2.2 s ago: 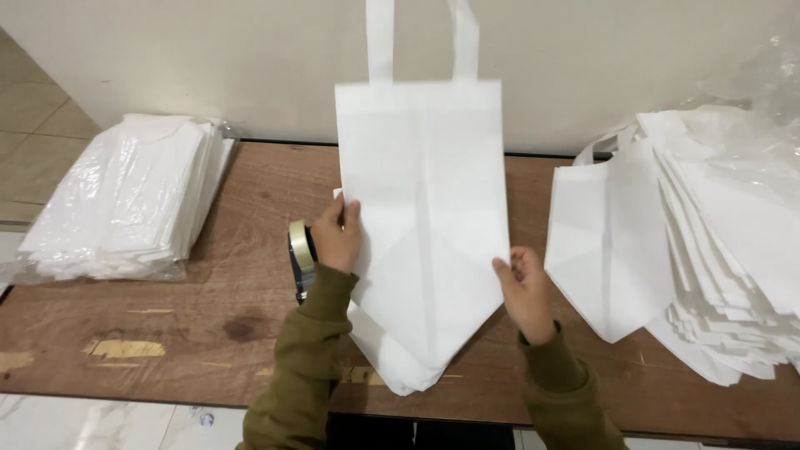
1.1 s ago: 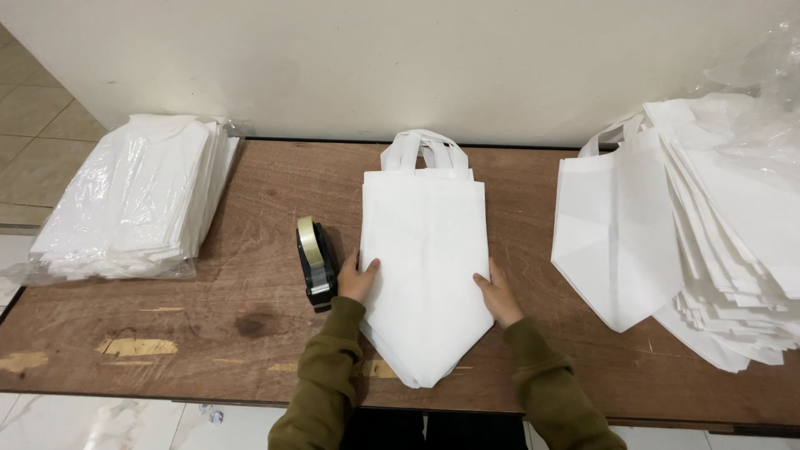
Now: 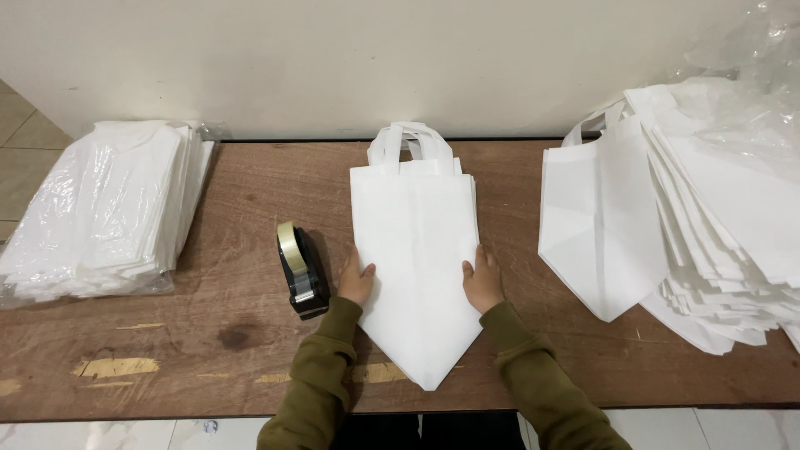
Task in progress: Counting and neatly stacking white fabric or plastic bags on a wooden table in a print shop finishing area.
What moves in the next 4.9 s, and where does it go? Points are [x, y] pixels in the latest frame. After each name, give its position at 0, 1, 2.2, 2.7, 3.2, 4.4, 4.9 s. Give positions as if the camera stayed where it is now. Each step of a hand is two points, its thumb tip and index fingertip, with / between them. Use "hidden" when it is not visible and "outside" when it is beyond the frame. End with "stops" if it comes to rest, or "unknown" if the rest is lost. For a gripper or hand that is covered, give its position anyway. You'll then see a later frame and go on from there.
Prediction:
white fabric tote bag: [416, 266] [403, 246] [403, 246] hidden hidden hidden hidden
white fabric tote bag: [600, 220] [601, 220] [466, 198] [415, 269] [411, 262] stops
left hand: [372, 262]/[354, 245] [555, 235]/[527, 227] [394, 214]/[370, 182] [368, 280]/[342, 260] [361, 272]/[349, 254] [361, 267]/[352, 252] [368, 252]/[342, 232]
right hand: [467, 262]/[481, 247] [639, 277]/[673, 286] [514, 266]/[518, 281] [468, 312]/[495, 291] [463, 281]/[479, 259] [459, 265]/[477, 249] [493, 251]/[511, 239]

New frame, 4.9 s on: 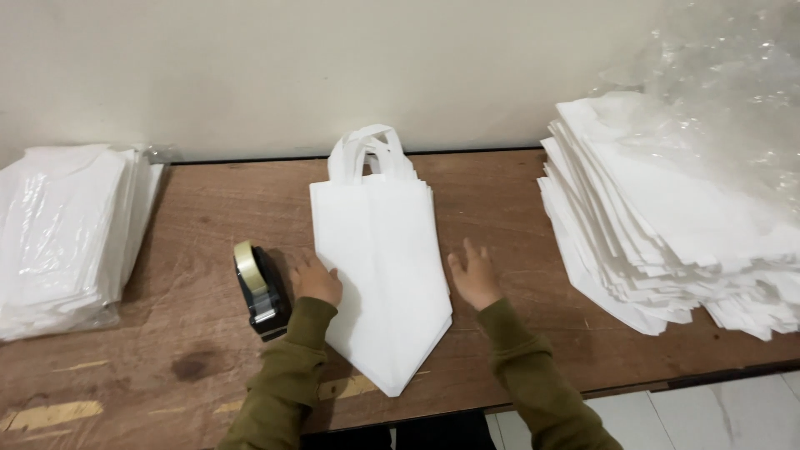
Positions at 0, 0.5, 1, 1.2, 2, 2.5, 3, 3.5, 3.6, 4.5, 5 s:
bunch of white fabric bags: hidden [685, 188] [696, 201] [666, 203] [655, 201] [660, 205] [644, 223] [636, 227] [636, 228] [621, 218] [530, 239]
left hand: [332, 267]/[305, 249] [619, 204]/[605, 215] [633, 225]/[608, 214] [605, 222]/[593, 210] [595, 206]/[585, 206] [595, 191]/[581, 194] [609, 221]/[588, 216] [606, 215]/[570, 210] [603, 212]/[569, 210] [524, 198]/[546, 217] [454, 220]/[463, 240]
right hand: [453, 257]/[469, 245] [755, 225]/[749, 215] [691, 248]/[695, 249] [704, 225]/[709, 229] [739, 232]/[779, 229] [756, 223]/[771, 214] [727, 239]/[768, 243] [719, 255]/[756, 247] [711, 254]/[742, 245] [699, 231]/[700, 208] [587, 273]/[601, 255]

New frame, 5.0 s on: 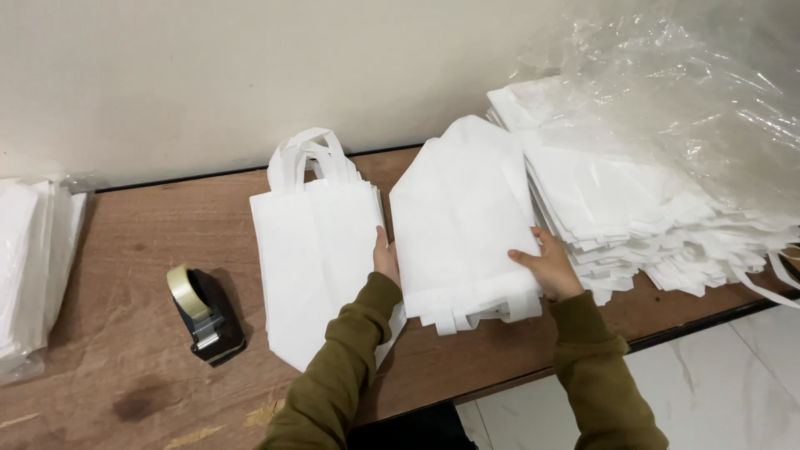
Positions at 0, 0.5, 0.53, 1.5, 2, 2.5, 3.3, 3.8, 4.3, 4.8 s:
bunch of white fabric bags: [465, 225] [471, 242] [471, 242] [428, 251] stops
white fabric tote bag: hidden hidden hidden [278, 255] [284, 271] [308, 275] [308, 275] [308, 275] [308, 275] hidden
white fabric tote bag: hidden hidden hidden hidden hidden hidden [465, 240] [435, 141] [298, 92] [309, 275]
left hand: [379, 215]/[398, 234] [445, 258]/[412, 250] [445, 259]/[410, 248] [269, 262]/[248, 262] [287, 283]/[257, 274] [297, 250]/[278, 240] [453, 271]/[416, 260] [428, 192]/[399, 191] [214, 133]/[219, 129] [276, 293]/[259, 293]
right hand: [521, 251]/[535, 232] [522, 265]/[532, 249] [521, 263]/[530, 247] [374, 273]/[394, 259] [384, 290]/[396, 279] [445, 258]/[456, 252] [512, 265]/[528, 256] [511, 209]/[527, 198] [403, 159]/[433, 143] [369, 296]/[393, 281]

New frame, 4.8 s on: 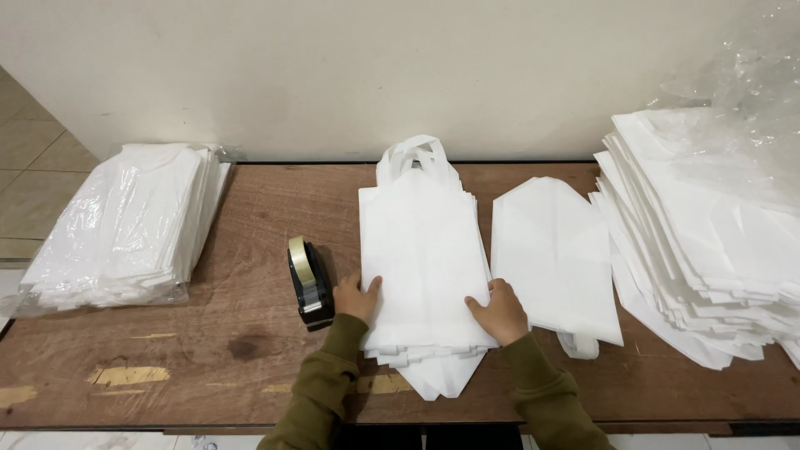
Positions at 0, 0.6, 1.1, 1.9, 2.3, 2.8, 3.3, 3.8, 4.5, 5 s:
white fabric tote bag: hidden hidden hidden [616, 251] [644, 149] [423, 205] [398, 243] [399, 227] [418, 237] [454, 235]
left hand: [381, 276]/[363, 273] [378, 281]/[359, 261] [384, 273]/[356, 241] [538, 296]/[506, 274] [555, 192]/[513, 187] [377, 256]/[365, 254] [377, 282]/[357, 263] [372, 287]/[358, 261] [378, 298]/[362, 271] [522, 290]/[505, 275]
right hand: [466, 298]/[489, 289] [473, 286]/[488, 273] [513, 269]/[527, 258] [613, 291]/[619, 281] [664, 232]/[685, 224] [473, 270]/[490, 257] [469, 291]/[488, 281] [469, 286]/[479, 269] [473, 291]/[480, 269] [590, 305]/[618, 307]

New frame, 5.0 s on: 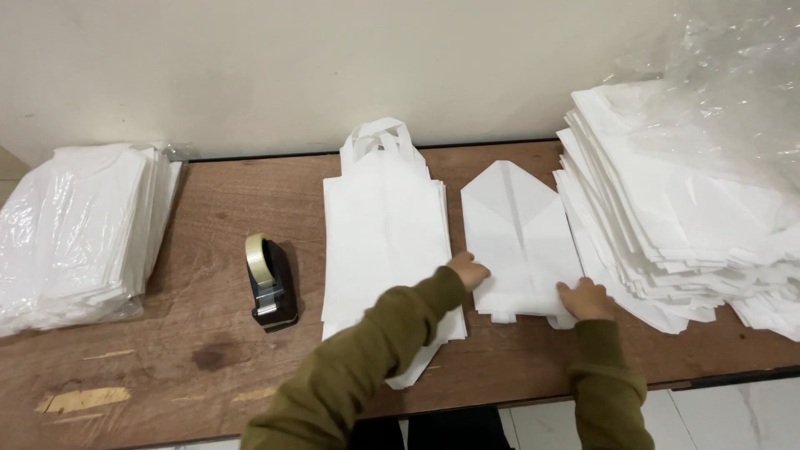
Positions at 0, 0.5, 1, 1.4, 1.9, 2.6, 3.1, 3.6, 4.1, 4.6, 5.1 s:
bunch of white fabric bags: [520, 243] [527, 250] [513, 137] [380, 201] [379, 245] [392, 244] [391, 243] [403, 249] stops
bunch of white fabric bags: hidden hidden hidden hidden hidden hidden hidden [695, 191] [696, 188] [687, 186] [679, 203]
left hand: [487, 275]/[471, 260] [497, 283]/[487, 283] [439, 168]/[435, 159] [329, 254]/[322, 244] [335, 289]/[309, 273] [353, 296]/[333, 271] [357, 298]/[334, 272] [476, 223]/[477, 208] [654, 213]/[622, 215] [626, 211]/[604, 206] [611, 213]/[584, 191]
right hand: [556, 284]/[582, 283] [578, 289]/[583, 288] [576, 196]/[575, 187] [440, 261]/[447, 255] [437, 289]/[453, 264] [443, 291]/[456, 256] [439, 296]/[455, 261] [674, 227]/[680, 211] [710, 236]/[724, 235] [708, 226]/[704, 234] [653, 247]/[645, 260]

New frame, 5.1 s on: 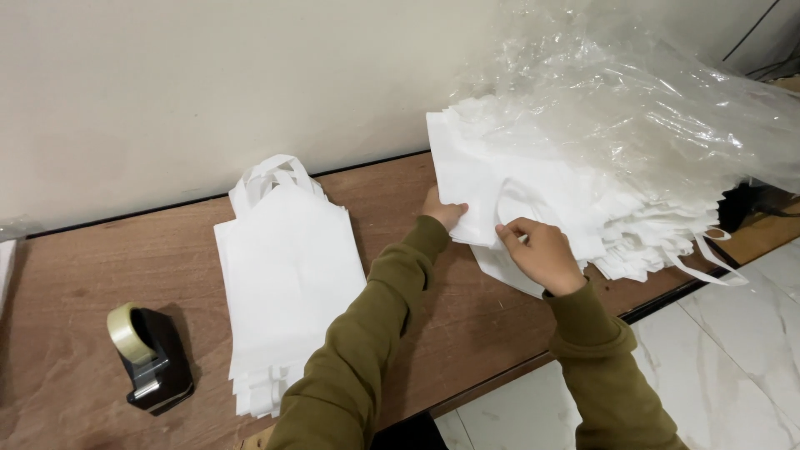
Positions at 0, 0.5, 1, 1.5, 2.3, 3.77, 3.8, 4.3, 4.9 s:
bunch of white fabric bags: [506, 185] [504, 197] [455, 219] [429, 252] [433, 249] [346, 293] stops
white fabric tote bag: hidden hidden hidden hidden [429, 232] [305, 208] [298, 212] [283, 288] [279, 288]
left hand: [468, 203]/[447, 188] [455, 221]/[449, 204] [419, 261]/[392, 246] [411, 289]/[389, 267] [421, 266]/[404, 264] [246, 213]/[223, 182] [237, 222]/[213, 193] [236, 334]/[210, 318] [221, 321]/[209, 305]
right hand: [500, 226]/[500, 238] [614, 218]/[615, 233] [536, 234]/[556, 225] [487, 263]/[484, 239] [486, 269]/[489, 270] [382, 234]/[403, 200] [376, 241]/[396, 206] [345, 317]/[361, 291] [340, 279]/[346, 261]

